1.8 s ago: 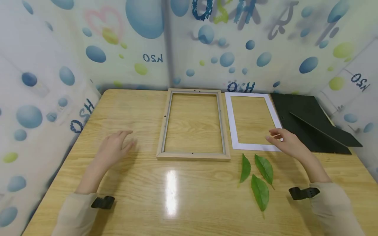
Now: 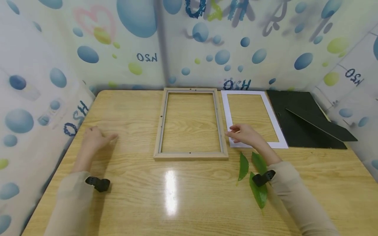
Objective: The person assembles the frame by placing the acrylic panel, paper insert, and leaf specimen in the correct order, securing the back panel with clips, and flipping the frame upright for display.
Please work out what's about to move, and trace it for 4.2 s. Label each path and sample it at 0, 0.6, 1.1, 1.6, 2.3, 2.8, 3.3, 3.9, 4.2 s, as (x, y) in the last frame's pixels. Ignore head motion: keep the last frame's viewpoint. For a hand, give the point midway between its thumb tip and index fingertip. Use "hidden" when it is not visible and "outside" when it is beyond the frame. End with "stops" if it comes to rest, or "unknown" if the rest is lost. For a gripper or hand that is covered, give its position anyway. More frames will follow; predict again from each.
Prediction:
clear acrylic panel: (122, 119) (122, 119) (122, 119) (122, 120) (120, 119) (115, 117) (119, 114) (125, 110) (147, 111)
left hand: (107, 137) (104, 135) (100, 134) (98, 132) (96, 134) (91, 123) unknown
right hand: (225, 131) (220, 126) (218, 124) stops

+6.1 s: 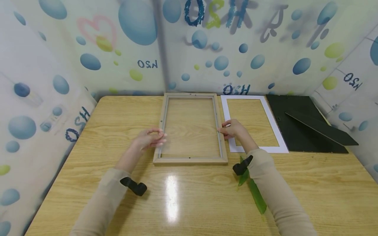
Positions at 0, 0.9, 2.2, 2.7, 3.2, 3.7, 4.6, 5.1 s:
left hand: (161, 133) (162, 137) (161, 141) (168, 128) (167, 127) (160, 122) stops

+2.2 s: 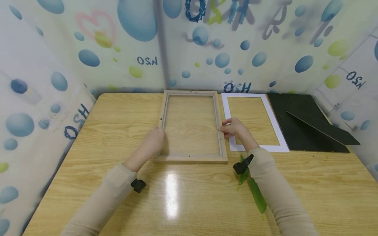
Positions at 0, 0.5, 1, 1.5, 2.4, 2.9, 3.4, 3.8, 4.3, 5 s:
left hand: (161, 139) (168, 126) (167, 125) (160, 121) (161, 119) (160, 121) (158, 114) (160, 99) (166, 94) (169, 96)

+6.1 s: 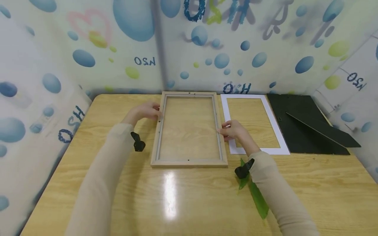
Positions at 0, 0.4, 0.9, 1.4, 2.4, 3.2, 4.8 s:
white paper mat insert: (251, 123) (251, 123) (251, 123) (251, 123) (251, 123) (247, 124) (245, 103)
left hand: (159, 110) (157, 117) (157, 119) stops
right hand: (217, 128) (216, 128) (216, 128) (230, 123) (271, 125) (270, 127) (271, 105)

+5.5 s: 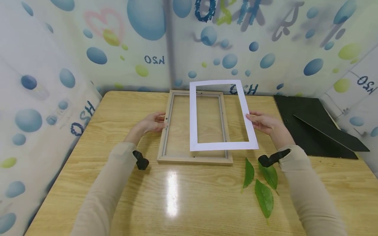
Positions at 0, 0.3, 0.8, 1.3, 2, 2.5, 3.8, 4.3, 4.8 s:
white paper mat insert: (221, 114) (208, 119) (200, 121) (197, 122) (196, 123) (196, 123) hidden (195, 125) (195, 126)
right hand: (243, 114) (229, 118) (221, 120) (219, 122) (218, 126) (217, 125) unknown

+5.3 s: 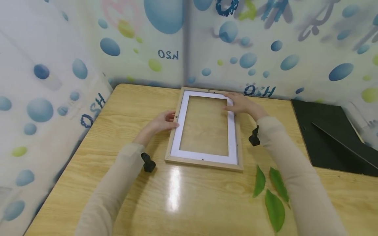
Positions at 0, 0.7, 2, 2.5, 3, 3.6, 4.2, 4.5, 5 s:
medium green leaf: (278, 184) (278, 184) (278, 184) (278, 184) (282, 182) (277, 166) (262, 143) (253, 136) (234, 124)
right hand: (221, 101) (233, 114) (249, 135) (279, 164) (282, 175) (279, 158) (262, 138) (253, 131) (234, 120)

